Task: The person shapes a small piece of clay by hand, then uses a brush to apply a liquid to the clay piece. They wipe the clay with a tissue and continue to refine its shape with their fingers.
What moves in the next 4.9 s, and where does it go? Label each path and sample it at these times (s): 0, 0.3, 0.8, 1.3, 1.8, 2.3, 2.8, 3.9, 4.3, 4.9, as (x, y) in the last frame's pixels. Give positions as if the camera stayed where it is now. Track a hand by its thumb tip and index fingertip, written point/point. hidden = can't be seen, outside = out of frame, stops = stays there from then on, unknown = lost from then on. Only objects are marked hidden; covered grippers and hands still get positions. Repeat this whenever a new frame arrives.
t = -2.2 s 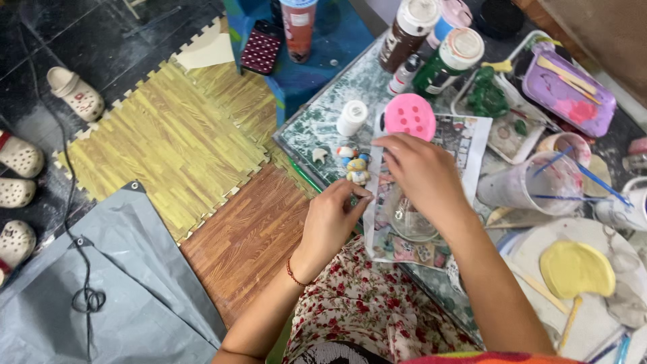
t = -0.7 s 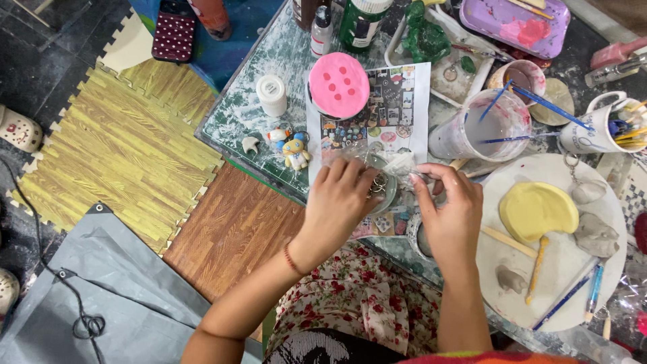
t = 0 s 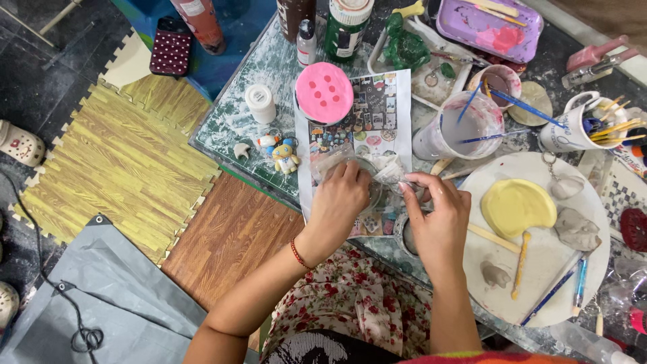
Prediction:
bunch of metal key rings: (356, 191) (352, 193) (351, 185) (330, 179) (325, 178) (343, 188) (373, 194) (466, 249) (422, 224) (354, 185)
small clear zip bag: (394, 185) (389, 182) (370, 165) (357, 166) stops
left hand: (359, 191)/(360, 180) (358, 179)/(362, 167) (341, 177)/(349, 168) (318, 164)/(320, 181) (300, 160)/(327, 172) (329, 165)/(365, 154) (374, 173)/(388, 180) (510, 234)/(534, 232) (378, 181)/(373, 208) (354, 168)/(378, 181)
right hand: (401, 188)/(409, 179) (398, 189)/(406, 179) (377, 181)/(383, 169) (356, 202)/(363, 181) (349, 201)/(362, 180) (356, 202)/(364, 190) (409, 208)/(417, 174) outside (446, 251)/(437, 225) (418, 219)/(407, 198)

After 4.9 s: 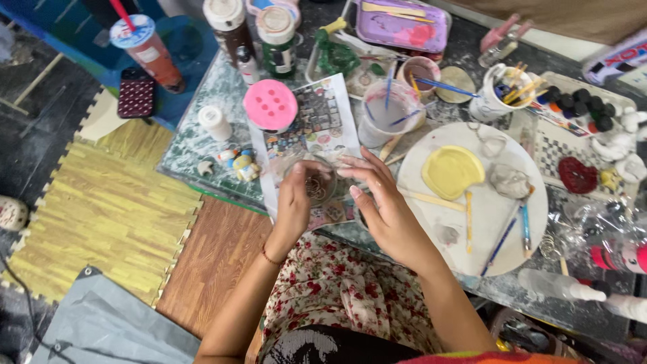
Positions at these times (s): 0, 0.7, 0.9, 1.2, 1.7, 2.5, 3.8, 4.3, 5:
crinkled clear plastic bag: (598, 222) (554, 250) (543, 245) (606, 222) outside outside hidden hidden hidden
metal key ring with chain: (551, 246) hidden hidden hidden outside hidden (328, 185) (364, 209) (398, 228)
left hand: (297, 162)/(325, 172) (600, 231)/(614, 231) (617, 221)/(625, 222) (621, 203)/(623, 201) outside (555, 188)/(579, 182) (320, 176)/(332, 171) (351, 188)/(371, 189) (367, 216)/(385, 207)
right hand: (351, 190)/(340, 175) (598, 221)/(603, 199) (583, 229)/(583, 227) outside outside (543, 191)/(573, 168) (340, 197)/(346, 175) (376, 227)/(394, 213) (405, 228)/(411, 220)

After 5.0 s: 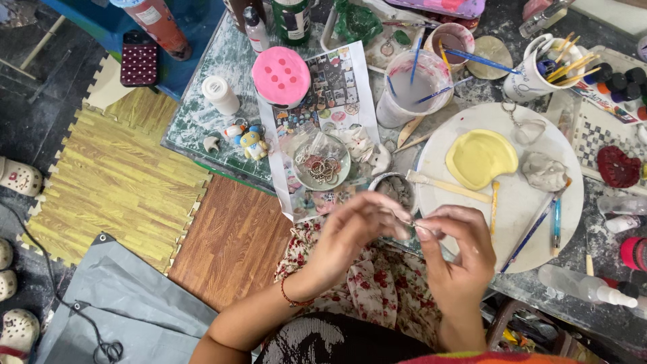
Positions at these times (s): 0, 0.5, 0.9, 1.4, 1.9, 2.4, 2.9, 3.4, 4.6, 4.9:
metal key ring with chain: (410, 223) (417, 239) (418, 242) (416, 243) (419, 245) (420, 244) (420, 245) (419, 247) (426, 247) (434, 251)
left hand: (377, 214)/(398, 205) (407, 247)/(408, 236) (407, 249)/(407, 235) (403, 252)/(405, 236) (406, 256)/(410, 237) (408, 253)/(410, 235) (407, 253)/(410, 236) (408, 254)/(411, 236) (419, 253)/(419, 237) (430, 256)/(428, 243)
right hand: (418, 228)/(426, 220) (423, 248)/(431, 235) (424, 244)/(430, 238) (420, 246)/(429, 240) (422, 251)/(431, 243) (422, 246)/(429, 241) (423, 247)/(430, 241) (422, 249)/(430, 243) (429, 252)/(438, 242) (438, 250)/(445, 247)

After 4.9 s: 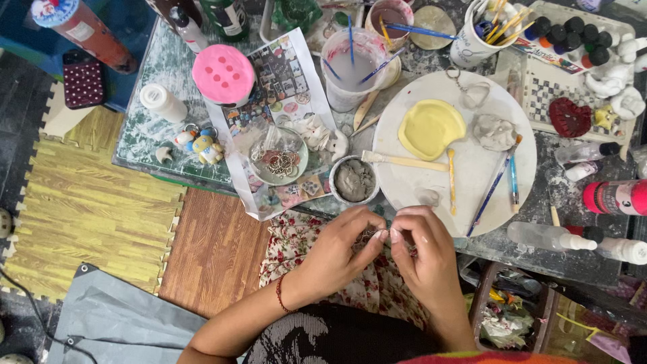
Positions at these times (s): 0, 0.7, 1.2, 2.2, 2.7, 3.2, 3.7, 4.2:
metal key ring with chain: (388, 234) (330, 212) (316, 209) (338, 245) (349, 276) (348, 274) (347, 269) (346, 269)
thin blue paintbrush: (351, 40) (351, 40) (357, 26) (496, 278) (478, 291) (476, 290) (492, 286) (485, 291)
left hand: (383, 239)/(380, 227) (335, 216)/(335, 213) (323, 211)/(322, 209) (324, 247)/(333, 254) (342, 273)/(345, 280) (340, 272)/(344, 277) (339, 268)/(342, 275) (339, 267)/(341, 275)
right hand: (393, 232)/(399, 228) (355, 41)/outside (374, 4)/(375, 2) (513, 261)/(524, 243) (569, 320)/(524, 286) (534, 289)/(524, 272) (559, 306)/(538, 282) (531, 297)/(571, 291)

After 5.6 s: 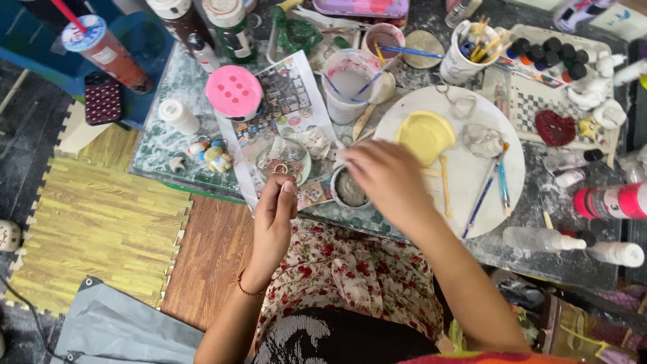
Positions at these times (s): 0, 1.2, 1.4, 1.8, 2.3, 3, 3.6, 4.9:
crumpled white tissue: (316, 142) (358, 259) (343, 264) (348, 262) (354, 283) (353, 263) (364, 268) (363, 267)
left hand: (288, 188)/(296, 194) (329, 247)/(333, 244) (334, 252)/(337, 247) (337, 259)/(341, 257) (343, 260)/(345, 256) (341, 272)/(345, 263) (344, 264)/(348, 254) (347, 261)/(352, 258)
right hand: (348, 168)/(346, 156) (371, 241)/(370, 228) (361, 254)/(365, 242) (358, 260)/(365, 247) (367, 256)/(366, 245) (370, 251)/(368, 246) (367, 267)/(370, 250) (366, 261)/(375, 251)

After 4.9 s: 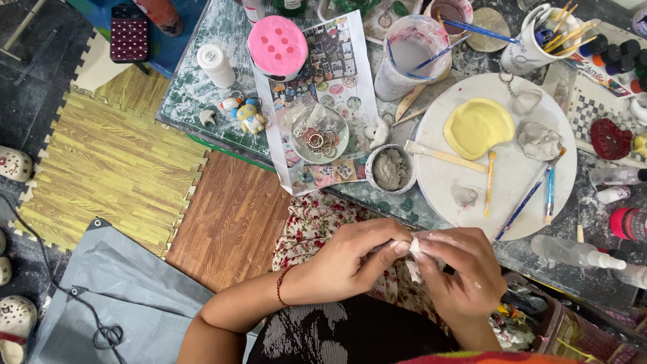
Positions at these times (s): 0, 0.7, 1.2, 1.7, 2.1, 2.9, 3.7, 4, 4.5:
crumpled white tissue: (414, 255) (403, 223) (404, 241) (395, 209) (397, 220) (419, 211) (402, 243) (401, 238) (408, 220)
left hand: (402, 248)/(406, 245) (397, 228)/(398, 225) (383, 231)/(389, 210) (386, 213)/(387, 217) (389, 226)/(389, 224) (392, 227)/(391, 228) (394, 255)/(391, 237) (392, 251)/(393, 234) (394, 237)/(393, 246)
right hand: (415, 249)/(429, 240) (406, 224)/(407, 218) (404, 221)/(398, 217) (400, 219)/(400, 209) (399, 226)/(399, 218) (423, 222)/(435, 209) (409, 253)/(417, 242) (406, 245)/(415, 238) (400, 249)/(413, 234)

